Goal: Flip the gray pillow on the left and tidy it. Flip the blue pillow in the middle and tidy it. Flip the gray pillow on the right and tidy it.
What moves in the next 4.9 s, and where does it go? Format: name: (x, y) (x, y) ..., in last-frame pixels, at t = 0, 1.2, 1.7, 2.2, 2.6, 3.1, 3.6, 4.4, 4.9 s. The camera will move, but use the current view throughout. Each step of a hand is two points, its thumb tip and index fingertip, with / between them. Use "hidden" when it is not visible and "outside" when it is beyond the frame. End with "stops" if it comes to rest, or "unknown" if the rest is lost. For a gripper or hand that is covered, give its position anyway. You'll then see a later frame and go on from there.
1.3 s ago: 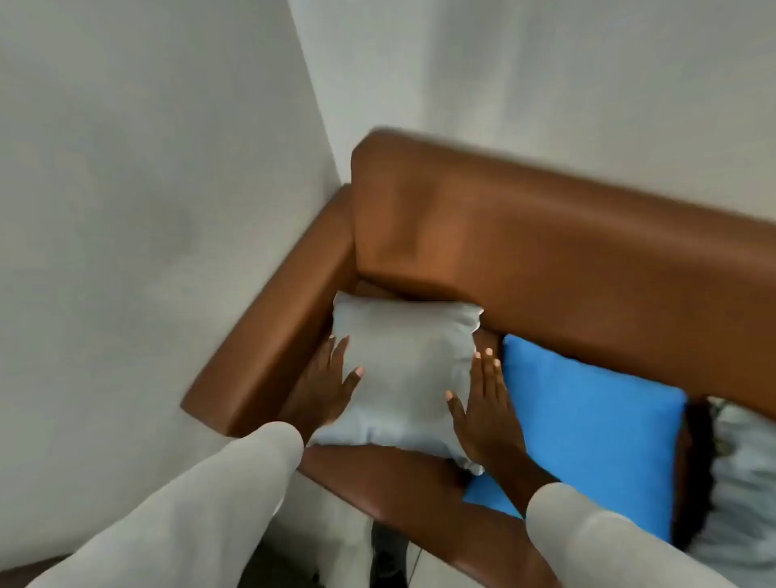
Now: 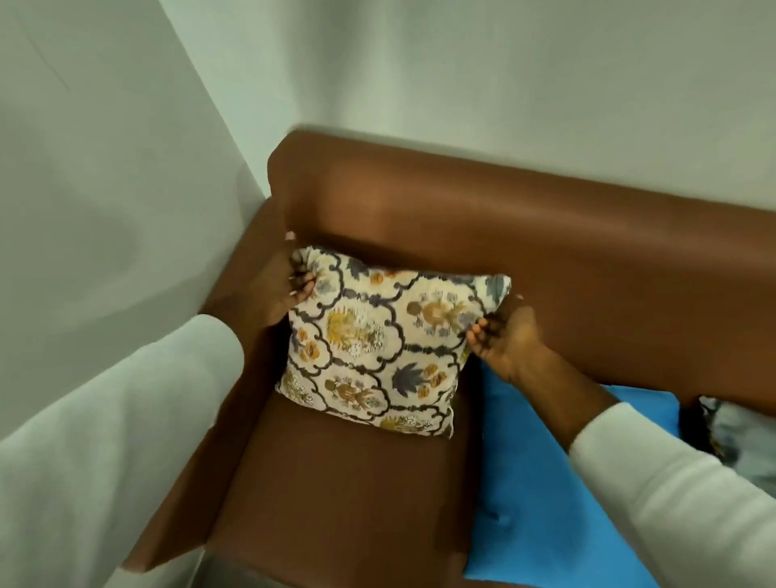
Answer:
blue fan-patterned pillow: (558, 491) (558, 491) (593, 493) (688, 487) (639, 395) (625, 390) stops
gray and cream floral pillow: (744, 443) (744, 443) (744, 443) (744, 443) (744, 443) (744, 443) (744, 443) outside outside
left hand: (296, 226)/(310, 248) (416, 352)/(410, 303) (544, 495)/(500, 434) (539, 419)/(547, 429) (556, 340)/(511, 326) (590, 378)/(572, 328) (598, 349)/(566, 301) outside/(727, 525) outside
right hand: (510, 302)/(486, 316) (508, 370)/(555, 346) (671, 508)/(688, 516) outside (731, 394)/(765, 390) (656, 391)/(703, 361) (733, 387)/(766, 360) outside outside

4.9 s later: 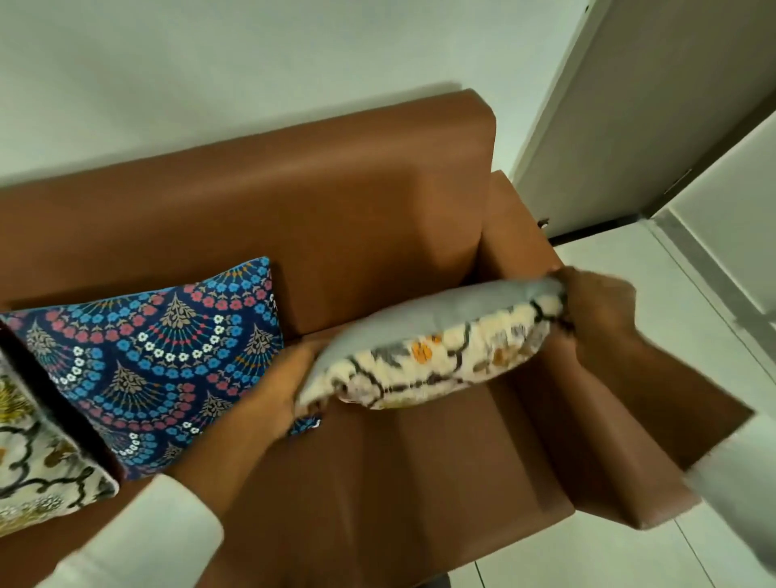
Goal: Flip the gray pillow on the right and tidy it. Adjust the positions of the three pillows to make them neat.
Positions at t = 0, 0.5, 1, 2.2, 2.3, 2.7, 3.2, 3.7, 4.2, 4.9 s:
gray and cream floral pillow: (39, 467) (39, 467) (39, 467) (39, 467) (39, 467) (39, 467) (39, 467) (39, 467) (39, 467) outside
blue fan-patterned pillow: (170, 370) (170, 370) (170, 370) (170, 370) (170, 370) (171, 372) (119, 405) (136, 360) (86, 369) (86, 369)
gray and cream floral pillow: (430, 343) (401, 303) (402, 308) (403, 281) (404, 288) stops
left hand: (327, 345)/(339, 358) (398, 318)/(393, 279) (366, 271)/(345, 235) (303, 298)/(284, 281) (251, 291)/(237, 275) (124, 322)/(122, 308) (60, 372)/(29, 388) (58, 371)/(63, 387) outside outside
right hand: (550, 271)/(546, 284) (410, 315)/(425, 273) (433, 300)/(481, 282) (439, 265)/(480, 242) (409, 293)/(437, 265) (243, 384)/(267, 356) (194, 388)/(208, 355) (159, 327)/(217, 296) (110, 367)/(141, 333) outside/(5, 413)

